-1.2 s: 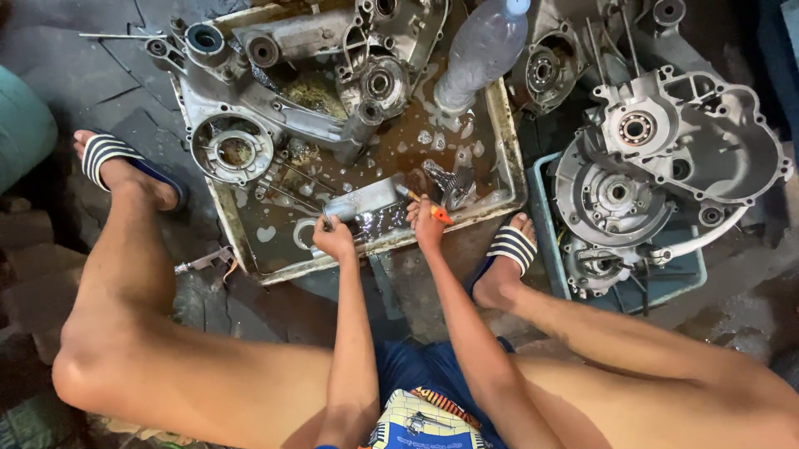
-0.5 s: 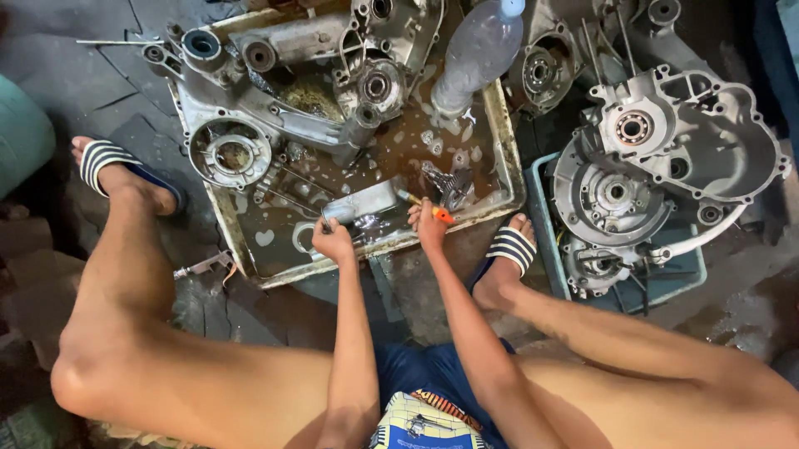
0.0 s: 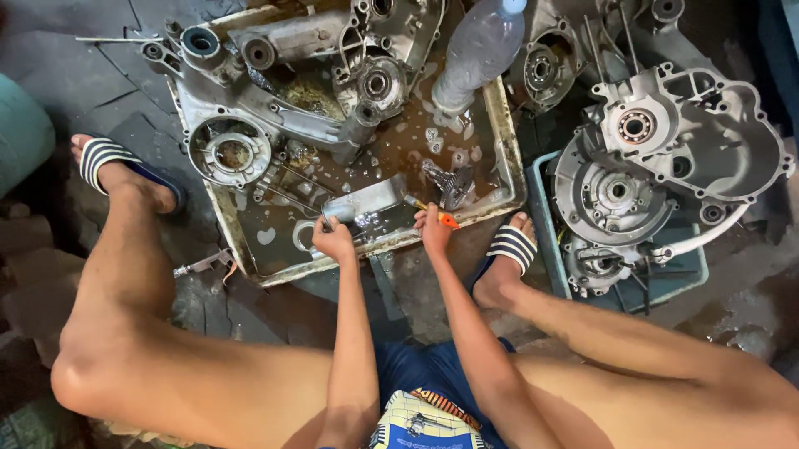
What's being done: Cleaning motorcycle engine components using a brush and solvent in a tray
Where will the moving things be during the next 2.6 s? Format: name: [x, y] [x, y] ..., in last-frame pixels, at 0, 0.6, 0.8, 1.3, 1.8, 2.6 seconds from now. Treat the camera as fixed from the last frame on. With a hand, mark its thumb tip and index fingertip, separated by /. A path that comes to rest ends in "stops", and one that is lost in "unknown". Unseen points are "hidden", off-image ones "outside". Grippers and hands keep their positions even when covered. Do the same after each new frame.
orange-handled brush: [431, 211] [426, 211] [426, 210] [427, 219] [429, 215] [387, 206]
left hand: [331, 218]/[327, 216] [331, 219]/[325, 216] [330, 218]/[325, 216] [331, 216]/[328, 221] [330, 219]/[333, 226] [324, 213]/[334, 235]
right hand: [429, 203]/[415, 216] [427, 205]/[412, 216] [429, 202]/[414, 214] [426, 211]/[411, 224] [432, 210]/[418, 219] [389, 203]/[381, 217]

